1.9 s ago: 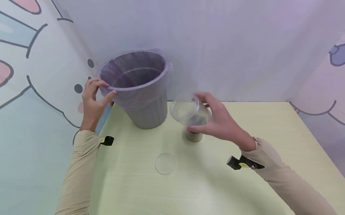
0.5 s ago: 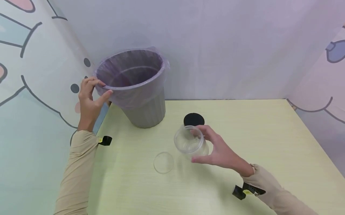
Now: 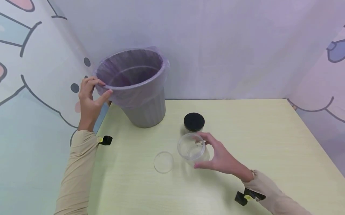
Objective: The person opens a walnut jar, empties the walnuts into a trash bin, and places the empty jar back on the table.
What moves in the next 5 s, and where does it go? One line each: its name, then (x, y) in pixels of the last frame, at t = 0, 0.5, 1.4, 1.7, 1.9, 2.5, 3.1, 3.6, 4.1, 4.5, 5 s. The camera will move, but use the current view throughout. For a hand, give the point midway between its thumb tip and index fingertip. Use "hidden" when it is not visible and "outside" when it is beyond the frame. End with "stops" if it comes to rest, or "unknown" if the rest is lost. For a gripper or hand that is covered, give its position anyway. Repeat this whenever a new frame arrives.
clear empty plastic tub: (193, 149) (192, 156) (191, 163) stops
left hand: (104, 87) (104, 87) (104, 87) (104, 87) (103, 87) (106, 95) (122, 106) (141, 113) (155, 118) (160, 120) (167, 122)
right hand: (195, 153) (195, 159) (193, 167) (193, 167) (197, 166) (215, 151) (217, 138) (210, 131) (199, 128) (195, 129) (195, 129)

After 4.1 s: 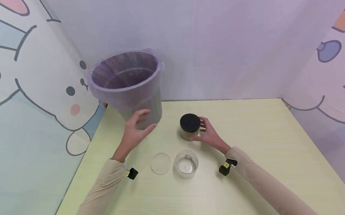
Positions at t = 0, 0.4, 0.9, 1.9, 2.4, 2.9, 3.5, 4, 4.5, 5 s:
black round jar lid: (190, 122) (189, 122) (188, 123) (181, 127) (178, 130) (178, 132) (176, 132) (175, 130) (174, 133) (175, 134)
left hand: (151, 119) (156, 121) (163, 122) (180, 128) (183, 133) (183, 133) (180, 133) (178, 129) (178, 139) (178, 134)
right hand: (195, 129) (191, 130) (192, 130) (189, 131) (187, 134) (187, 135) (185, 135) stops

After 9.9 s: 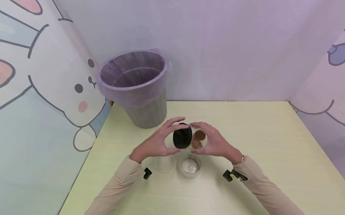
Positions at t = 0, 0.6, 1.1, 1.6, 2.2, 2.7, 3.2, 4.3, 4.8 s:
clear walnut jar: (196, 137) (196, 138) (197, 138) (197, 138) (196, 137) (197, 135) (197, 133) (201, 127) (201, 125)
black round jar lid: (182, 136) (181, 136) (183, 137) (182, 137) (182, 135) (176, 133) (170, 133) (167, 137) (168, 140)
left hand: (184, 140) (185, 137) (185, 138) (184, 142) (185, 137) (179, 133) (174, 133) (171, 138) (171, 141)
right hand: (192, 140) (192, 140) (192, 140) (192, 140) (193, 139) (195, 137) (198, 135) (202, 130) (202, 128)

